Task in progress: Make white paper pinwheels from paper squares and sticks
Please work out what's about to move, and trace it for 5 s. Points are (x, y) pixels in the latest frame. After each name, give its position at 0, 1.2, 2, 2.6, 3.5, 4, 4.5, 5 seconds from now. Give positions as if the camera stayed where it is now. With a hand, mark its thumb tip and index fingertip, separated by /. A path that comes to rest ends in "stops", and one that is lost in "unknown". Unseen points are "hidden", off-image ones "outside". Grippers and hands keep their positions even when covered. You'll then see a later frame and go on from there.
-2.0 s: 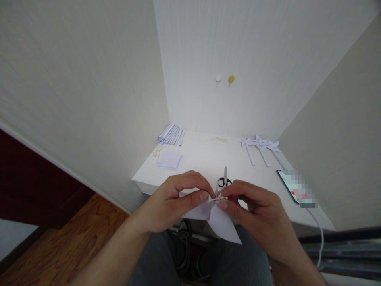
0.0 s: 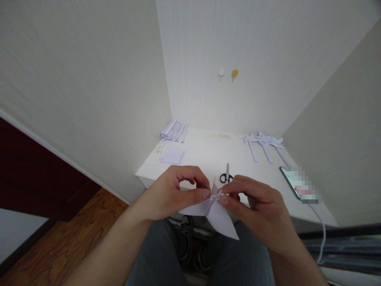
white paper pinwheel head: (214, 203) (216, 192) (210, 172) (207, 174) (213, 167) (207, 167) (207, 172) (205, 172)
left hand: (210, 193)/(210, 195) (188, 158)/(193, 160) (202, 174)/(203, 165) (205, 175)/(203, 163) (207, 170)/(199, 157) (203, 166)/(202, 162) (204, 174)/(199, 165) (199, 175)/(199, 166)
right hand: (219, 197)/(218, 198) (218, 184)/(220, 184) (217, 179)/(217, 176) (213, 184)/(213, 179) (220, 167)/(222, 168) (215, 168)/(215, 170) (214, 170)/(214, 174) (211, 173)/(209, 175)

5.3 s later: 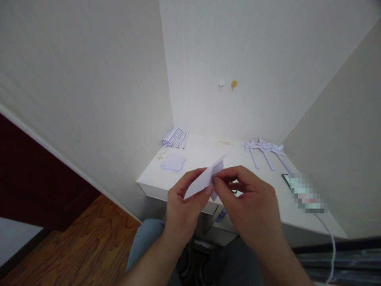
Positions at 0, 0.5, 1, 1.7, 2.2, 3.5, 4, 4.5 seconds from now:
white paper pinwheel head: (208, 177) (210, 177) (212, 176) (227, 180) (235, 193) (233, 199) (224, 200) (222, 199)
left hand: (212, 185)/(205, 171) (210, 185)/(203, 169) (217, 188)/(211, 171) (217, 185)/(218, 175) (222, 203)/(227, 192) (220, 200)/(226, 189) (211, 195)/(215, 188) (211, 194)/(215, 187)
right hand: (216, 179)/(214, 180) (222, 183)/(220, 186) (221, 181)/(219, 181) (228, 181)/(225, 180) (237, 183)/(228, 196) (242, 188)/(231, 192) (234, 192)/(230, 196) (227, 200)/(223, 193)

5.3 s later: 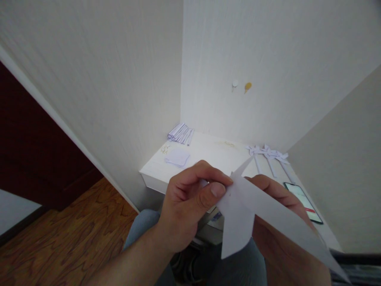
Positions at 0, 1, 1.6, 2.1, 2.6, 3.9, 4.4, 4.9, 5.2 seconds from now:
white paper pinwheel head: (239, 200) (232, 205) (221, 190) (215, 188) (213, 185) (205, 175) (212, 180) (217, 185) (221, 230)
left hand: (226, 186)/(232, 182) (222, 186)/(225, 189) (213, 191)/(220, 180) (207, 187)/(210, 182) (205, 185)/(209, 182) (204, 180)/(205, 171) (211, 184)/(210, 182) (216, 192)/(218, 188) (224, 239)/(220, 227)
right hand: (250, 198)/(247, 199) (236, 202)/(238, 206) (229, 194)/(229, 195) (219, 189)/(218, 190) (215, 186)/(218, 190) (213, 184)/(214, 179) (213, 183)/(213, 182) (221, 190)/(222, 184) (224, 241)/(225, 235)

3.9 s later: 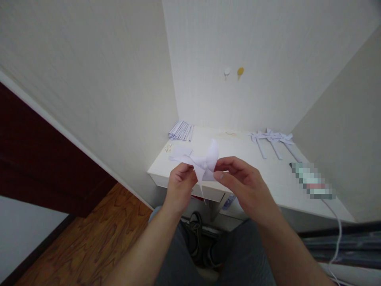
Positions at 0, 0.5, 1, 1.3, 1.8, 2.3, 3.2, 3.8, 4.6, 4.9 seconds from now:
white paper pinwheel head: (204, 165) (211, 169) (217, 173) (224, 211) (228, 270) (228, 237) (249, 231) (250, 233) (240, 238) (237, 239)
left hand: (203, 169)/(204, 162) (211, 173)/(210, 171) (217, 179)/(218, 175) (227, 218)/(224, 210) outside/(232, 267) (233, 246)/(231, 237) (252, 232)/(250, 227) (254, 240)/(249, 232) (245, 245)/(243, 245) (239, 243)/(239, 243)
right hand: (211, 171)/(212, 167) (211, 171)/(212, 170) (220, 177)/(221, 172) (227, 219)/(228, 215) (239, 273)/(238, 258) (233, 240)/(230, 235) (256, 237)/(257, 235) (257, 234)/(251, 230) (244, 239)/(245, 239) (243, 241)/(244, 242)

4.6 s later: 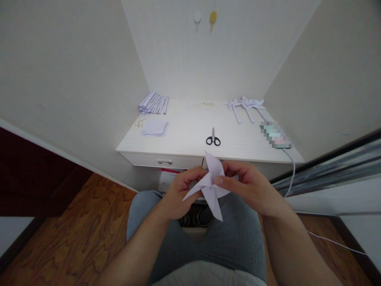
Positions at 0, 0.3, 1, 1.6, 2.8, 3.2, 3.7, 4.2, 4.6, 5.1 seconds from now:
white paper pinwheel head: (211, 182) (209, 184) (207, 175) (208, 173) (214, 177) (208, 180) (201, 206) (199, 119) (198, 108) (205, 106)
left hand: (215, 186)/(215, 188) (210, 187)/(211, 188) (204, 176)/(212, 173) (207, 175)/(209, 182) (208, 177)/(209, 182) (203, 182)/(205, 189) (191, 207)/(197, 216) (194, 123)/(195, 126) (194, 108)/(195, 109) (201, 106)/(202, 106)
right hand: (214, 181)/(217, 182) (212, 182)/(215, 186) (214, 177)/(213, 179) (213, 176)/(214, 183) (219, 178)/(216, 180) (212, 183)/(209, 184) (204, 211)/(199, 214) (198, 120)/(197, 125) (196, 105)/(195, 110) (203, 102)/(201, 106)

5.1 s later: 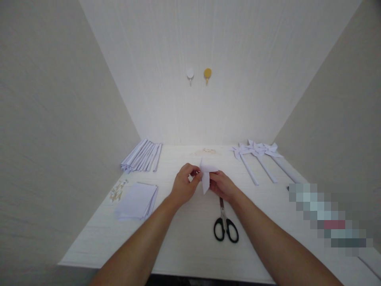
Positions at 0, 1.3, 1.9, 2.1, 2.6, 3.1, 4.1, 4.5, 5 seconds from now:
white paper pinwheel head: (205, 175) (206, 174) (208, 169) (210, 166) (216, 159) (217, 161) (220, 160) (219, 160) (210, 155)
white rolled paper stick: (158, 157) (161, 148) (191, 157) (191, 159) (195, 162) (196, 164) (199, 166) (200, 166) (195, 167)
left hand: (200, 174)/(200, 174) (166, 152)/(161, 150) (193, 169)/(189, 169) (194, 166)/(193, 165) (195, 168)/(196, 161) (197, 169)/(199, 163) (201, 174)/(200, 164) (202, 174)/(202, 166) (201, 171)/(198, 168)
right hand: (202, 173)/(199, 174) (206, 173)/(203, 173) (208, 164)/(204, 164) (210, 162)/(208, 166) (214, 163)/(214, 167) (216, 163)/(216, 168) (218, 163)/(219, 168) (218, 162)/(218, 166) (218, 161)/(219, 172)

